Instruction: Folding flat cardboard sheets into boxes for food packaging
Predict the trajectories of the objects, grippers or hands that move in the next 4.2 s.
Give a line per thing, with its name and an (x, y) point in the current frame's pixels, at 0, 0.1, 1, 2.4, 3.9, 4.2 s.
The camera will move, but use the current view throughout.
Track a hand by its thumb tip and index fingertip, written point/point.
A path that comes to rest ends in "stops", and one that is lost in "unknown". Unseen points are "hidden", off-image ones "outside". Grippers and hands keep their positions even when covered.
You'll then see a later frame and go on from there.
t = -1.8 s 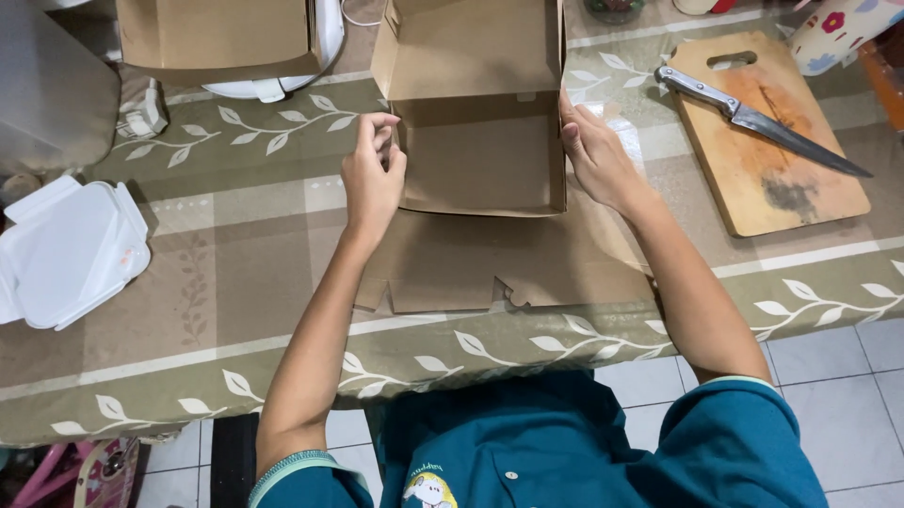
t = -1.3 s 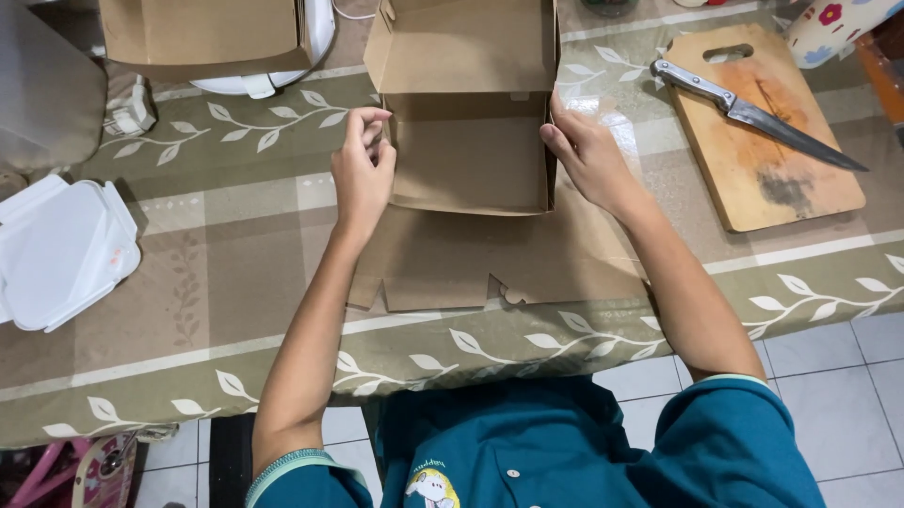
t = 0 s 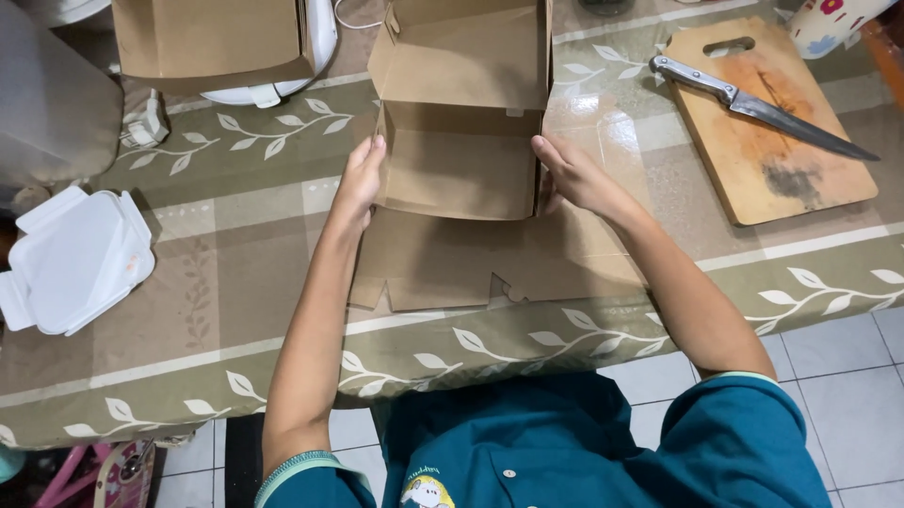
nested open brown cardboard boxes: (460, 107) (460, 101) (461, 107) (307, 182) (186, 209) (192, 207)
left hand: (381, 131)/(375, 134) (378, 133)/(369, 131) (395, 156)/(373, 119) (222, 242)/(210, 196) (117, 220)/(87, 192) (337, 197)/(334, 168)
right hand: (537, 140)/(526, 142) (544, 131)/(542, 114) (547, 115)/(531, 110) (378, 218)/(387, 185) (331, 218)/(327, 208) (461, 196)/(455, 180)

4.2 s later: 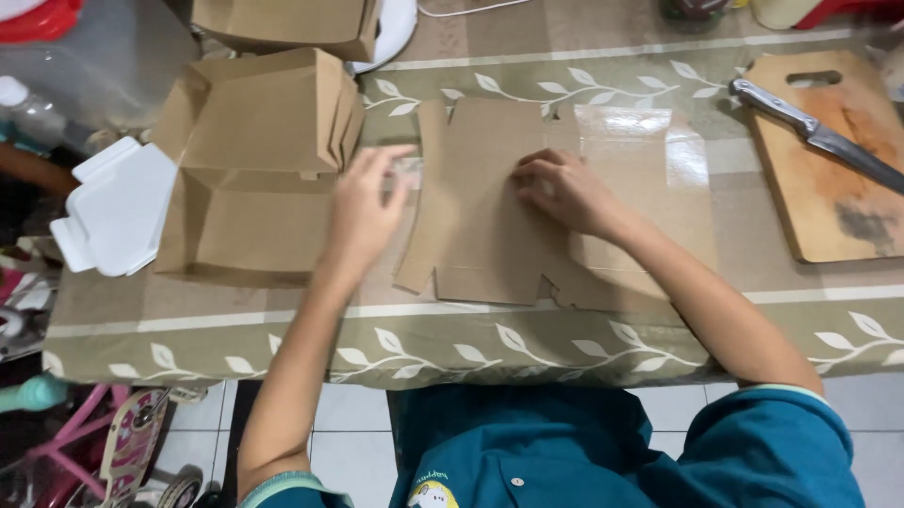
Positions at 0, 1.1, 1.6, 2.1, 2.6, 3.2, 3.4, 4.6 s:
brown die-cut cardboard sheet: (554, 205) (567, 200) (583, 188) (556, 105) (558, 96) stops
left hand: (405, 177)/(406, 148) (445, 160)/(440, 138) (438, 159)/(433, 136) (501, 185)/(492, 135) (518, 224)/(539, 208) (523, 182)/(535, 172) (526, 168)/(539, 149) (498, 201)/(500, 202)
right hand: (521, 193)/(516, 175) (665, 139)/(704, 105) (713, 100)/(749, 55) (692, 126)/(669, 124) (678, 163)/(658, 153) (601, 183)/(601, 175) (588, 182)/(585, 148) (634, 194)/(636, 130)

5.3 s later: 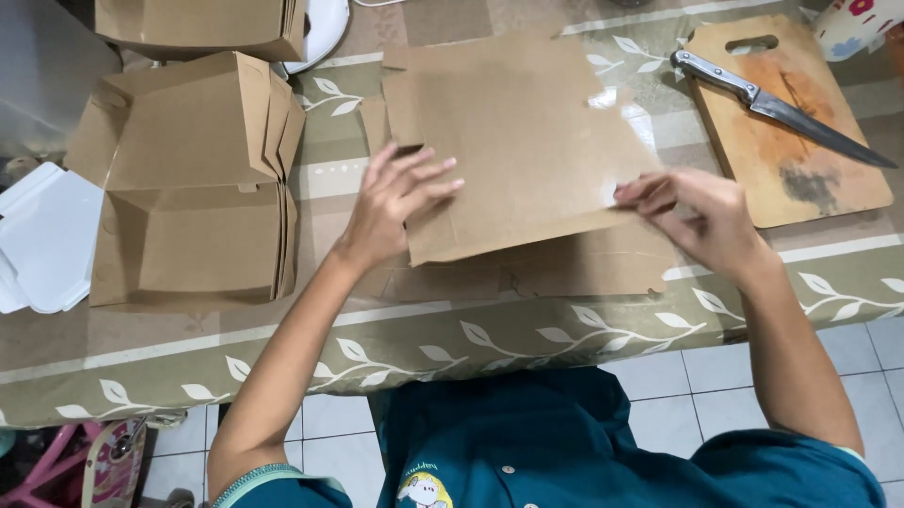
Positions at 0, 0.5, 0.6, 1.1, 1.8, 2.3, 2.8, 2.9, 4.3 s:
brown die-cut cardboard sheet: (508, 144) (511, 156) (519, 141) (500, 122) (487, 125) (493, 123) (507, 116) (516, 107) (484, 103)
left hand: (451, 205)/(461, 184) (438, 192)/(408, 225) (443, 181)/(437, 159) (441, 150)/(389, 117) (451, 183)/(483, 161) (417, 194)/(429, 175) (416, 202)/(437, 166) (427, 193)/(446, 151) (396, 136)/(421, 132)
right hand: (635, 213)/(643, 218) (630, 214)/(620, 186) (625, 179)/(622, 163) (579, 106)/(621, 37) (512, 168)/(532, 73) (568, 158)/(601, 78) (600, 99)/(624, 102) (616, 83)/(635, 90) (601, 101)/(577, 95)

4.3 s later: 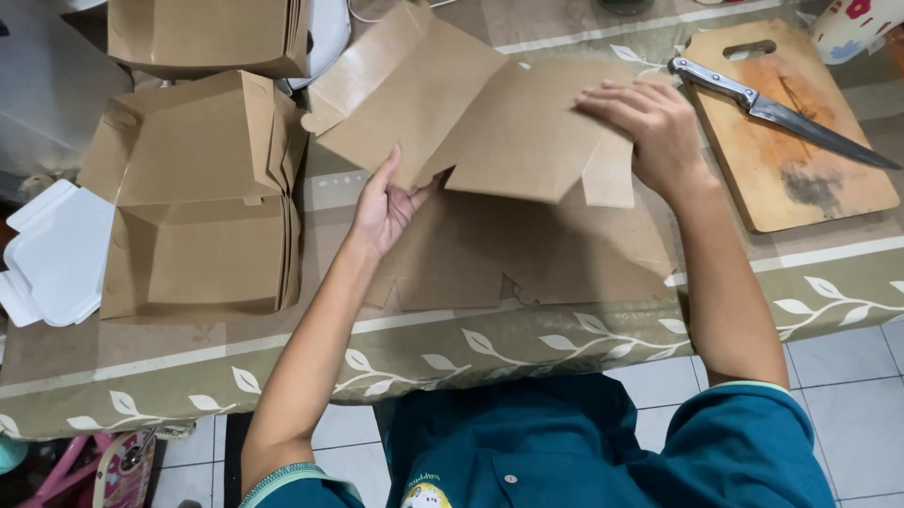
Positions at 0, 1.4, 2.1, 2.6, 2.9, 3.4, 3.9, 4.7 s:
brown die-cut cardboard sheet: (483, 113) (494, 96) (486, 95) (483, 96) (486, 97) (481, 93) (499, 124) (542, 159)
left hand: (398, 147)/(422, 142) (463, 199)/(466, 201) (481, 201)/(501, 192) (464, 210)/(476, 200) (455, 208)/(456, 200) (439, 215)/(431, 163) (413, 177)/(423, 148) (455, 234)/(463, 209)
right hand: (599, 109)/(574, 104) (519, 188)/(526, 185) (515, 193)/(513, 116) (528, 196)/(527, 104) (563, 189)/(568, 93) (577, 167)/(588, 158) (578, 204)/(578, 197) (662, 190)/(636, 168)

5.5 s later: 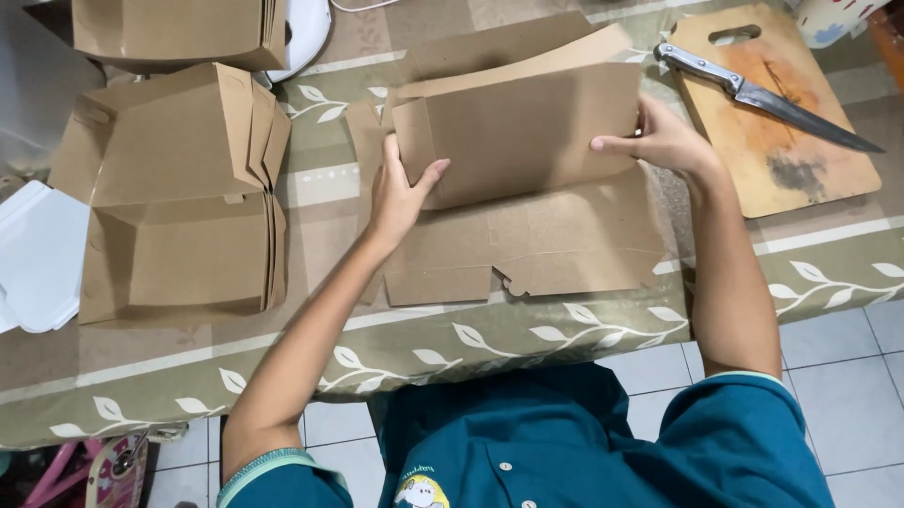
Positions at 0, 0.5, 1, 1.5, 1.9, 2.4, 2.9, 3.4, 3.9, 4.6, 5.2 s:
brown die-cut cardboard sheet: (516, 127) (492, 136) (494, 139) (502, 136) (511, 120) (502, 62) (504, 62) (502, 67) (499, 70) (505, 37) (522, 48)
left hand: (445, 161)/(407, 145) (493, 198)/(506, 183) (464, 204)/(464, 201) (394, 142)/(405, 108) (421, 88)/(393, 54) (396, 53)/(361, 10) (403, 53)/(373, 16) (412, 52)/(402, 33) (410, 48)/(409, 45) (373, 36)/(381, 31) (426, 65)/(429, 39)
right hand: (594, 146)/(597, 100) (538, 191)/(567, 81) (564, 191)/(587, 82) (580, 189)/(584, 96) (595, 68)/(608, 45) (604, 7)/outside (597, 1)/(625, 10) outside/(610, 20) outside/(605, 2) outside outside

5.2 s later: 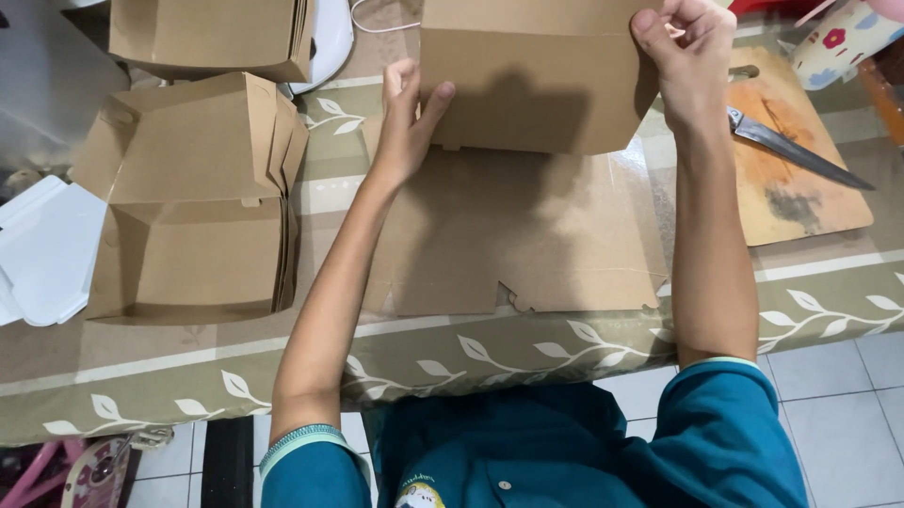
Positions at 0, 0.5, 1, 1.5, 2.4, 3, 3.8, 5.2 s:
brown die-cut cardboard sheet: (537, 73) (509, 70) (489, 69) (489, 76) (506, 70) (502, 54) (515, 48) (505, 56)
left hand: (446, 84)/(449, 61) (403, 68)/(413, 81) (397, 75)/(407, 89) (404, 80)/(411, 106) (431, 73)/(422, 52) (429, 70)/(425, 44) (409, 59)/(379, 34) (419, 71)/(411, 91)
right hand: (633, 9)/(640, 29) (630, 14)/(623, 8) (600, 25)/(600, 16) (566, 54)/(564, 57) (601, 24)/(618, 38) (587, 39)/(601, 41) (631, 8)/(631, 25) (607, 15)/(644, 11)

